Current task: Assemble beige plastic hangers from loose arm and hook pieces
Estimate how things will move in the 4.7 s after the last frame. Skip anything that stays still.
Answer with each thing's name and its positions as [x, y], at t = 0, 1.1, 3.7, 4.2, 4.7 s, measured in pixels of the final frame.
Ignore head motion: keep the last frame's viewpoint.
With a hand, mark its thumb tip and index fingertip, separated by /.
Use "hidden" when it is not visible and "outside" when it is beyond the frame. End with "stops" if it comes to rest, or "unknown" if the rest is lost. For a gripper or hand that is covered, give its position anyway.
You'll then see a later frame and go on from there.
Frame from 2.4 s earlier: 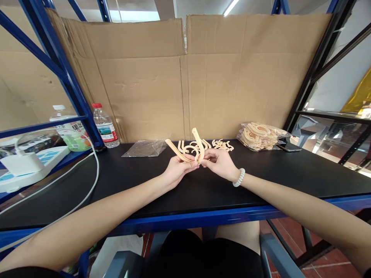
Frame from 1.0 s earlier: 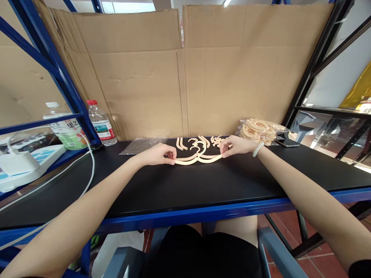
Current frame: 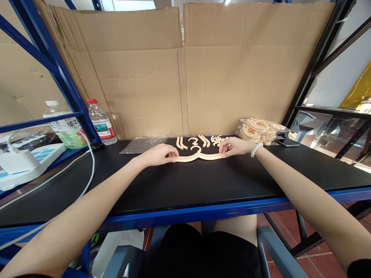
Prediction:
right hand: [222, 158]/[222, 156] [221, 148]/[220, 146] [222, 138]/[221, 141] [217, 139]/[216, 143] [207, 139]/[203, 140]

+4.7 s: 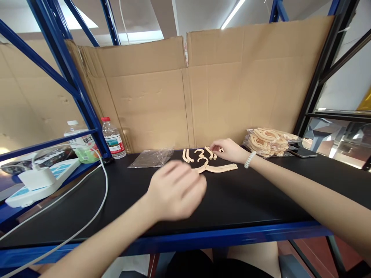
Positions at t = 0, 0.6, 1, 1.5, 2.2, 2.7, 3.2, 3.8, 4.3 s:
beige hanger arm piece: [184, 157] [187, 157] [187, 154] [187, 138] [191, 152] [183, 164] [187, 174] stops
beige hanger hook piece: [200, 153] [199, 152] [198, 152] [205, 141] [208, 149] [211, 154] [211, 158] [210, 163] [210, 162]
left hand: [197, 183]/[199, 182] [190, 162]/[189, 157] [189, 159]/[189, 160] [191, 148]/[191, 152] [201, 164]/[191, 151] [206, 172]/[197, 172] [211, 178]/[199, 180] [211, 182]/[200, 182] [211, 181]/[199, 182]
right hand: [214, 151]/[210, 152] [204, 156]/[199, 156] [201, 154]/[198, 153] [206, 142]/[206, 141] [210, 162]/[211, 157] [210, 166]/[209, 165] [210, 173]/[209, 172] [207, 179]/[210, 177] [208, 178]/[211, 176]

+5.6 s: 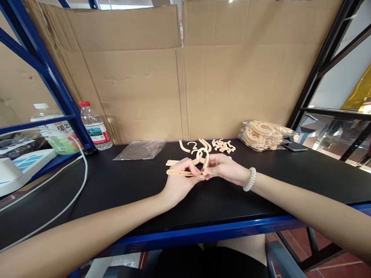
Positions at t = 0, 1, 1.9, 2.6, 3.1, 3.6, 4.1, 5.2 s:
beige hanger arm piece: [183, 173] [182, 167] [179, 158] [175, 157] [178, 156] [176, 156] [178, 157] [180, 159]
beige hanger hook piece: [205, 155] [204, 158] [200, 150] [197, 146] [200, 146] [196, 147] [199, 155] [198, 155]
beige hanger arm piece: [204, 144] [204, 144] [204, 144] [205, 139] [210, 146] [218, 138] [209, 145] [209, 145]
left hand: [208, 177]/[195, 179] [210, 176]/[194, 175] [201, 166]/[200, 160] [198, 164]/[197, 159] [199, 164]/[198, 159] [200, 164]/[197, 160] [204, 171]/[200, 166] [205, 173]/[201, 168]
right hand: [202, 173]/[207, 170] [200, 174]/[207, 171] [208, 141]/[207, 146] [204, 135]/[204, 136] [209, 148]/[205, 149] [206, 157]/[205, 155] [206, 163]/[200, 155] [207, 166]/[200, 160]

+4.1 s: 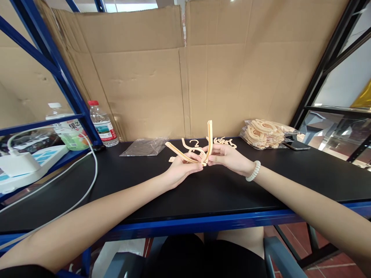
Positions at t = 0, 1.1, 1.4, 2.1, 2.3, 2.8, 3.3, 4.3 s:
beige hanger arm piece: [180, 154] [182, 155] [182, 155] [182, 155] [181, 154] [181, 152] [179, 147] [188, 164]
beige hanger hook piece: [200, 151] [199, 152] [199, 151] [199, 151] [200, 150] [199, 145] [190, 138] [201, 148]
beige hanger arm piece: [210, 142] [210, 142] [209, 142] [211, 144] [211, 144] [209, 141] [218, 146] [214, 163]
left hand: [205, 167]/[201, 162] [205, 168]/[202, 164] [206, 168]/[202, 163] [205, 166]/[201, 162] [204, 165]/[200, 161] [202, 162]/[201, 157] [188, 149]/[186, 146] [178, 167]/[174, 165]
right hand: [206, 159]/[201, 152] [207, 162]/[201, 157] [207, 162]/[203, 158] [205, 162]/[205, 159] [204, 162]/[204, 159] [203, 160]/[204, 158] [222, 148]/[220, 144] [223, 164]/[228, 161]

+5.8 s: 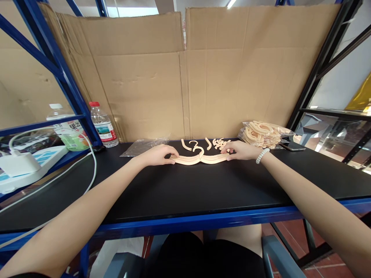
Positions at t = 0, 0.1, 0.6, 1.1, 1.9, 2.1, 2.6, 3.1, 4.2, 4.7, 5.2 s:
beige hanger arm piece: [185, 146] [185, 146] [185, 146] [185, 146] [185, 146] [185, 146] [185, 146] [185, 146] [182, 136] [191, 147] [191, 156]
beige hanger hook piece: [194, 143] [194, 143] [194, 143] [194, 143] [194, 143] [194, 143] [194, 143] [194, 143] [199, 130] [210, 140] [204, 141]
left hand: [175, 162]/[178, 160] [176, 162]/[178, 160] [176, 161]/[178, 159] [175, 161]/[177, 159] [175, 161]/[177, 159] [176, 161]/[178, 159] [176, 152]/[175, 154] [175, 150]/[176, 148] [184, 138]/[186, 137] [190, 154]/[188, 153] [193, 158]/[195, 148]
right hand: [227, 159]/[224, 156] [227, 158]/[223, 156] [227, 158]/[223, 157] [227, 157]/[223, 156] [225, 158]/[222, 157] [224, 158]/[222, 157] [225, 153]/[222, 153] [214, 143]/[211, 145] [200, 130]/[199, 132] [209, 143]/[207, 143] [211, 142]/[205, 143]

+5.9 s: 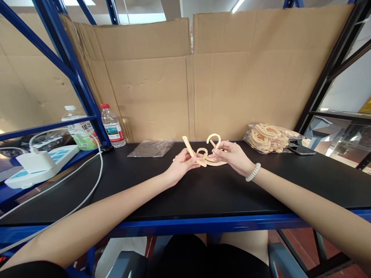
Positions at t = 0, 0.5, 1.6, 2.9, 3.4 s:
beige hanger arm piece: [191, 150] [188, 159] [189, 160] stops
beige hanger hook piece: [215, 139] [214, 147] [212, 147] stops
left hand: [200, 157]/[195, 156] [203, 165]/[196, 162] [204, 167]/[198, 165] [205, 165]/[198, 163] [204, 164]/[197, 162]
right hand: [213, 151]/[216, 151] [211, 162]/[211, 159] [211, 161]/[212, 162] [207, 160]/[211, 161] [206, 160]/[211, 161]

